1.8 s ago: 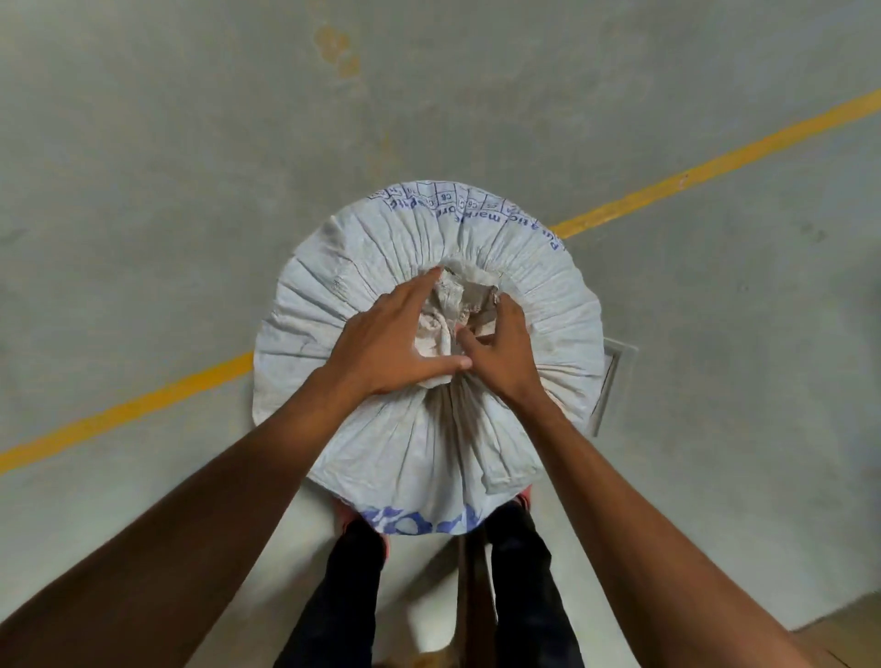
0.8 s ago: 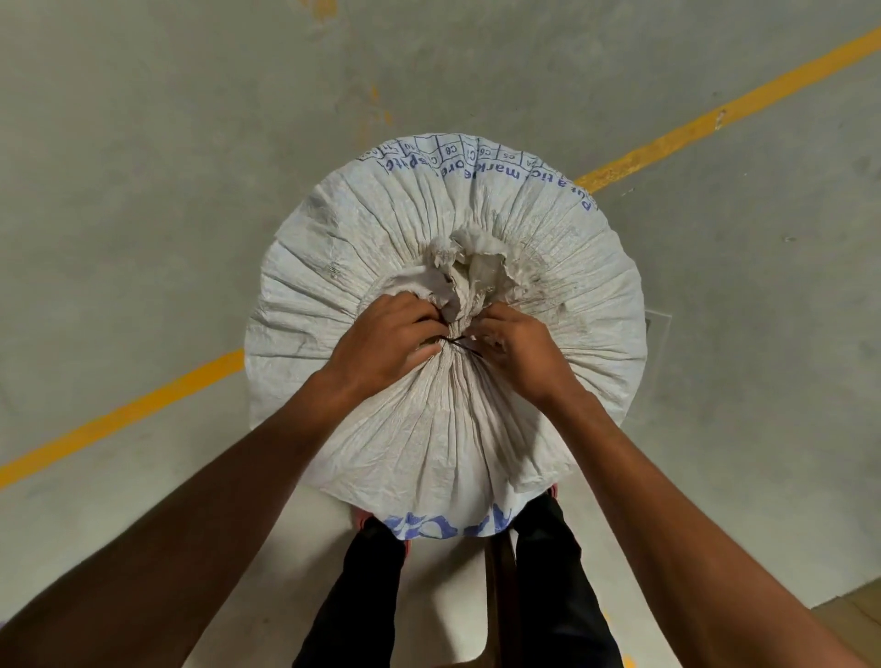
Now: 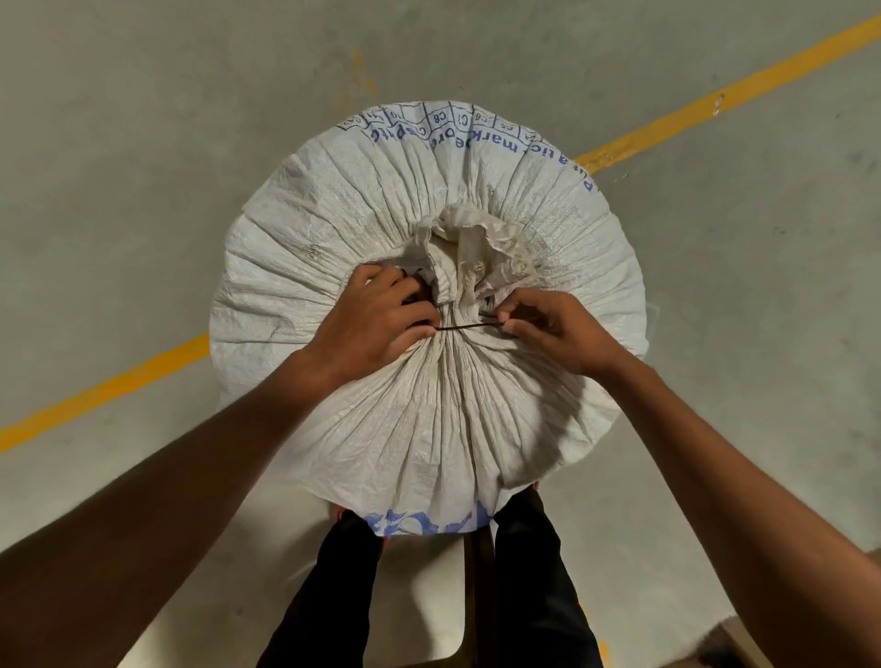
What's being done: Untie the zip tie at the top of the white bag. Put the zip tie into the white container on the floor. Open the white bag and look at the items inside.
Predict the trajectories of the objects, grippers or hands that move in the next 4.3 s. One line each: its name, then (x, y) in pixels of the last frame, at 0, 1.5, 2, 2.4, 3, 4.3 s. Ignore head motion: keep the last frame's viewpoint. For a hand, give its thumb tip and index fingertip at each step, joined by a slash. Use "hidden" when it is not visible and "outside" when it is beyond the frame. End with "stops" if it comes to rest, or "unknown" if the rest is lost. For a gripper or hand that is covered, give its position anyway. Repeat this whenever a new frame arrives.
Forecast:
white woven bag: (431, 320) (308, 291) (308, 291) (308, 291) (308, 291) (414, 360)
black zip tie: (464, 326) (800, 413) (647, 371) (638, 380) (638, 380) hidden
left hand: (433, 325)/(433, 317) (741, 342)/(755, 327) (625, 347)/(626, 342) (620, 349)/(616, 343) (640, 345)/(655, 318) (426, 331)/(430, 296)
right hand: (506, 321)/(503, 322) (762, 361)/(767, 355) (648, 357)/(642, 357) (641, 367)/(638, 366) (672, 357)/(688, 328) (550, 299)/(558, 268)

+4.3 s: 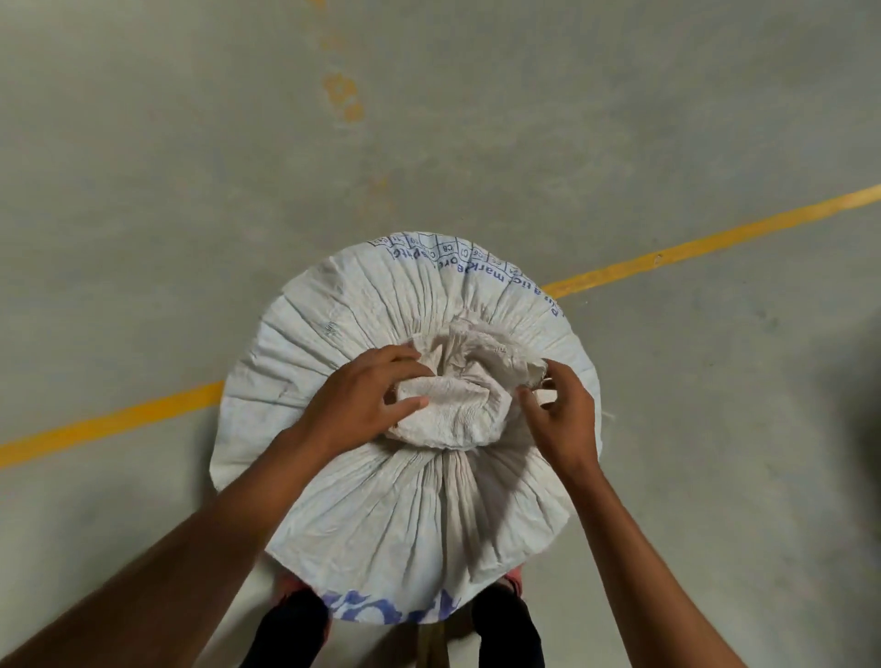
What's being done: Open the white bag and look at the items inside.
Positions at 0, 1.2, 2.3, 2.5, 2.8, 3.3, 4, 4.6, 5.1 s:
white woven bag: (410, 427) (416, 432) (417, 432) (420, 432) (428, 432) (432, 424) (430, 419) (433, 420) (437, 427)
left hand: (425, 403)/(432, 376) (415, 433)/(412, 407) (387, 513)/(350, 441) (419, 515)/(389, 448) (430, 450)/(446, 350) (460, 368)/(427, 324) (476, 388)/(464, 381) (392, 485)/(370, 442) (463, 400)/(480, 370)
right hand: (522, 391)/(530, 368) (464, 481)/(453, 415) (487, 516)/(498, 432) (467, 508)/(480, 437) (479, 488)/(491, 414) (525, 380)/(511, 341) (511, 332)/(515, 317) (513, 485)/(490, 433) (467, 524)/(450, 461)

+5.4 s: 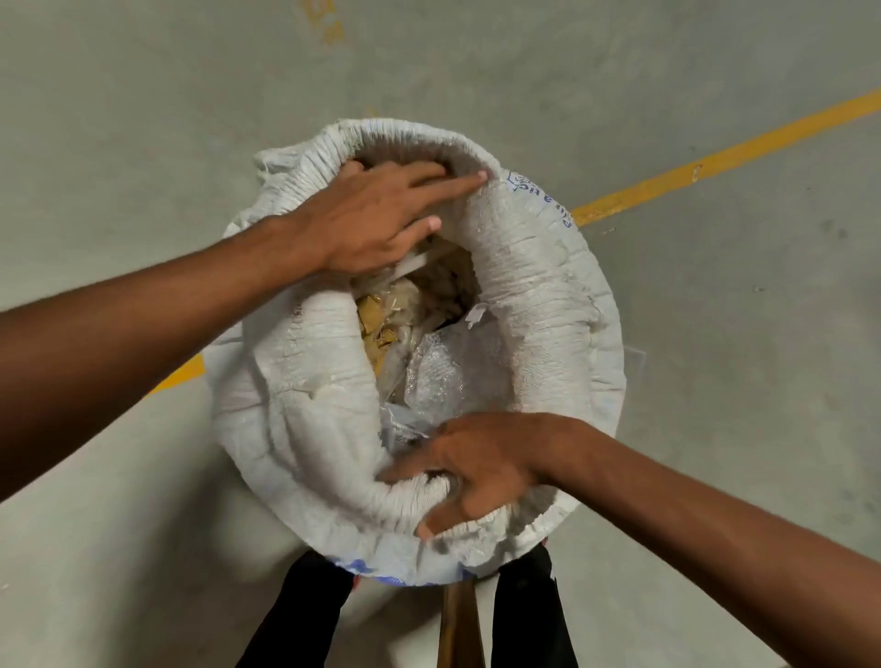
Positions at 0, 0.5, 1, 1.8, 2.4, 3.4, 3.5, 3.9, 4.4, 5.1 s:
white woven bag: (416, 358) (410, 367) (405, 364) (402, 366) (402, 365) (398, 356) (396, 359) (395, 358) (396, 367) (388, 380)
left hand: (442, 220)/(483, 170) (366, 419)/(361, 379) (324, 380)/(317, 368) (368, 325)/(383, 229) (329, 489)/(399, 444) (321, 278)/(292, 136) (321, 277)/(292, 136) (325, 275)/(318, 154) (355, 438)/(380, 390) (323, 468)/(359, 449)
right hand: (420, 524)/(378, 466) (470, 396)/(469, 342) (548, 387)/(593, 346) (538, 510)/(483, 446) (506, 222)/(478, 146) (504, 241)/(443, 128) (503, 245)/(443, 135) (492, 244)/(437, 134) (459, 432)/(436, 383) (468, 484)/(434, 447)

